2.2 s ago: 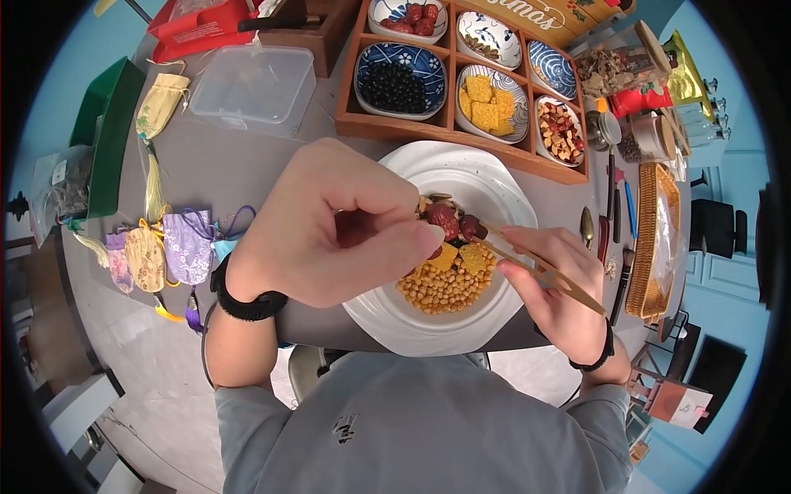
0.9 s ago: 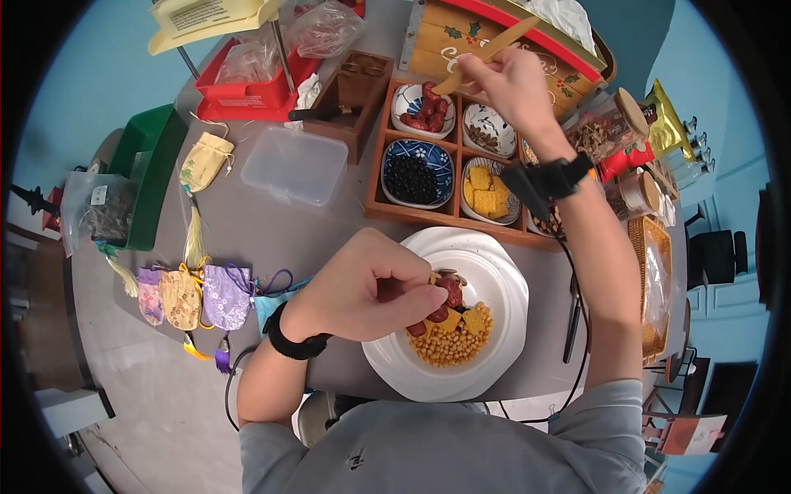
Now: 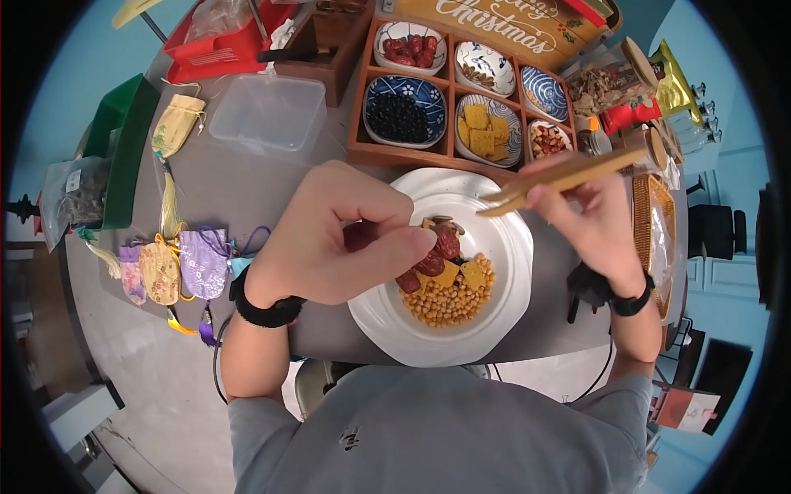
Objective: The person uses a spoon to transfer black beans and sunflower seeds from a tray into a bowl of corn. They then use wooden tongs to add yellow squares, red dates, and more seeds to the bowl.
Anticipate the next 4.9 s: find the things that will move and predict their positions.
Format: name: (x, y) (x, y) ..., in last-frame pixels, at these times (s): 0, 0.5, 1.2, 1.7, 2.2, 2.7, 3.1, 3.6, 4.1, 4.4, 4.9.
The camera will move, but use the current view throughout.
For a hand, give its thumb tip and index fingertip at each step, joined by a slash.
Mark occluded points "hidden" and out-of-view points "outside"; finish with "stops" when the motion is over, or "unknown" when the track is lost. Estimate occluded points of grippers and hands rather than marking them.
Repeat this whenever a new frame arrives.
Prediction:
wooden tongs: (562, 180) (580, 241) (547, 255) (509, 256) (500, 253) (496, 253) (509, 247) (493, 243) (493, 243) (517, 220) (525, 229)
dried red date: (446, 242) (446, 242) (446, 242) (446, 242) (446, 242) (439, 237) (444, 237) (437, 237) (438, 236) (458, 205) (451, 227)
left hand: (423, 238)/(370, 261) (417, 234)/(352, 252) (416, 234)/(353, 253) (410, 238)/(351, 250) (404, 243)/(354, 252) (404, 241)/(349, 250) (407, 238)/(344, 247) (404, 241)/(342, 246) unknown
right hand: (529, 189)/(523, 174) (569, 264)/(562, 206) (554, 282)/(560, 252) (513, 271)/(512, 244) (507, 272)/(508, 245) (505, 267)/(510, 256) (519, 263)/(522, 248) (517, 261)/(510, 237) (524, 264)/(513, 236) (535, 238)/(534, 219) (537, 244)/(534, 225)

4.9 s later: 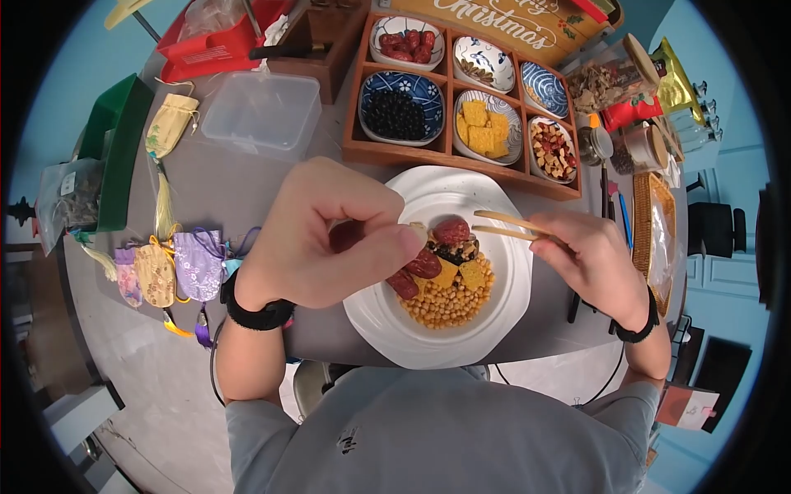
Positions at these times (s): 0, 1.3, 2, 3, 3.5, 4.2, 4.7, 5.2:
wooden tongs: (525, 230) (496, 239) (507, 243) (501, 237) (537, 131) (429, 45) (501, 88) (518, 276)
dried red date: (451, 230) (451, 230) (451, 230) (452, 229) (491, 106) hidden hidden hidden
right hand: (538, 244)/(535, 225) (529, 262)/(513, 227) (521, 264)/(519, 231) (523, 252)/(518, 242) (553, 153)/(544, 168) (437, 48)/(448, 59) (520, 102)/(519, 91) (543, 286)/(543, 270)

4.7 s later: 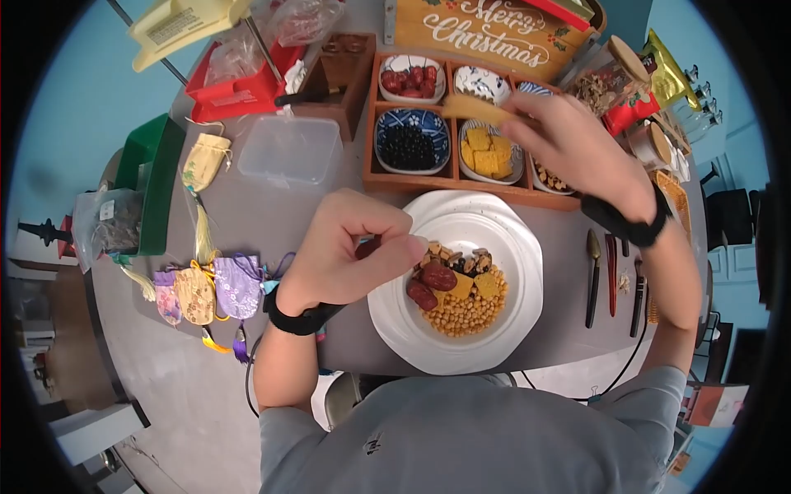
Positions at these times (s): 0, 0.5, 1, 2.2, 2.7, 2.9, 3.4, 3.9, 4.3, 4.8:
wooden tongs: (492, 115) (526, 282) (495, 273) (501, 254) (485, 90) (452, 65) (465, 74) (496, 233) (471, 287) (466, 285)
dried red date: (439, 277) (439, 277) (439, 277) (447, 245) (442, 87) (415, 59) (422, 75) hidden hidden hidden
right hand: (510, 126)/(509, 114) (550, 291)/(548, 275) (517, 292)/(508, 261) (524, 268)/(526, 261) (497, 109)/(502, 122) (462, 80)/(466, 91) (474, 85)/(483, 93) (519, 242)/(513, 225) (492, 302)/(499, 287) (484, 298)/(487, 283)

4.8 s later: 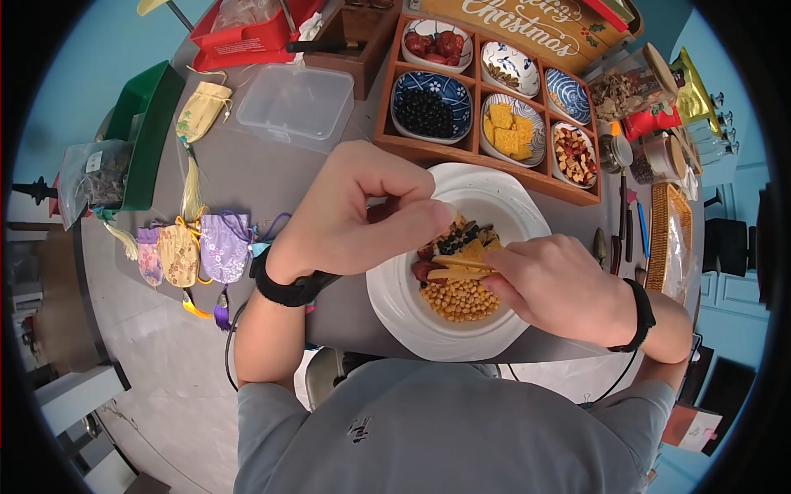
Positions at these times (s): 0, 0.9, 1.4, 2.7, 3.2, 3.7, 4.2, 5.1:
wooden tongs: (476, 268) (485, 18) (483, 14) (482, 231) (614, 157) (599, 134) (468, 253) (592, 171)
dried red date: (425, 270) (440, 16) (434, 28) stops
small red date slice: (425, 252) (425, 252) (425, 252) (425, 252) (425, 252) (425, 252) (425, 253) (558, 156)
left hand: (442, 216)/(389, 237) (450, 219)/(409, 249) (448, 217)/(408, 248) (441, 216)/(388, 240) (431, 217)/(374, 226) (435, 215)/(377, 227) (439, 213)/(383, 235) (429, 216)/(370, 223)
right hand: (494, 284)/(498, 268) (500, 26)/(499, 19) (495, 25)/(494, 13) (507, 250)/(512, 228) (620, 178)/(628, 168) (606, 156)/(612, 146) (507, 264)/(494, 237) (606, 198)/(613, 180)

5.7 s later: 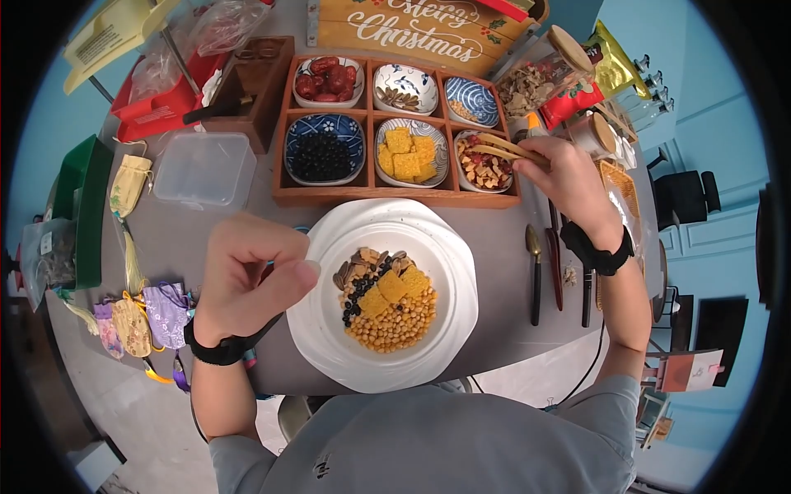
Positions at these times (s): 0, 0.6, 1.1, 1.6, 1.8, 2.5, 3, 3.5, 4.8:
wooden tongs: (509, 149) (512, 151) (512, 148) (460, 206) (409, 251) (410, 247) (528, 161) (484, 190) (380, 258)
pale dried fruit piece: hidden hidden hidden hidden (350, 264) (353, 258) (495, 156) hidden hidden
right hand: (520, 166)/(524, 149) (523, 166)/(526, 149) (524, 161)/(526, 148) (481, 224)/(478, 197) (435, 264)/(434, 243) (442, 257)/(439, 239) (541, 179)/(545, 161) (507, 209)/(508, 187) (427, 253)/(419, 241)

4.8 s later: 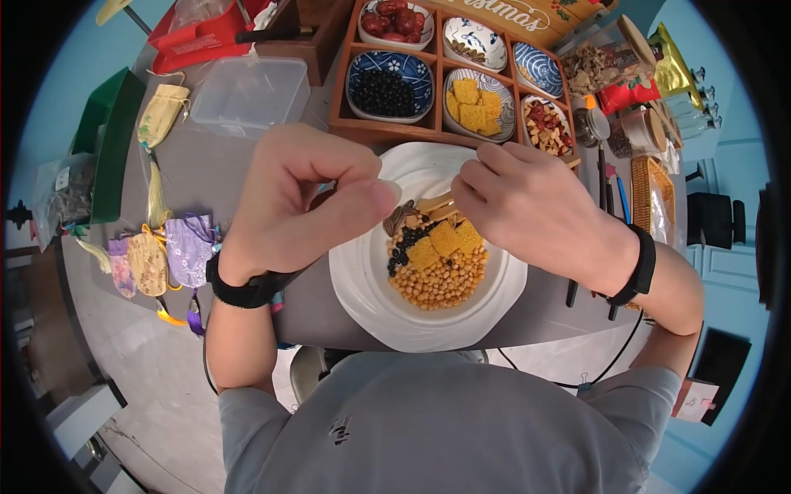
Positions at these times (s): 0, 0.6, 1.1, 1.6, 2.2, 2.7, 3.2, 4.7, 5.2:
wooden tongs: (442, 205) (600, 135) (590, 134) (540, 167) (446, 217) (568, 134) (571, 126) (497, 215) (489, 217)
left hand: (383, 193)/(324, 217) (372, 201)/(311, 211) (371, 198)/(308, 209) (379, 196)/(317, 208) (386, 195)/(326, 218) (378, 203)/(314, 211) (375, 203)/(309, 209) (377, 194)/(315, 212) (376, 197)/(314, 215)
right hand: (492, 207)/(486, 193) (617, 155)/(617, 135) (601, 149)/(603, 134) (564, 185)/(564, 158) (494, 225)/(485, 206) (588, 159)/(591, 139) (584, 145)/(587, 125) (541, 224)/(535, 210) (525, 223)/(522, 208)

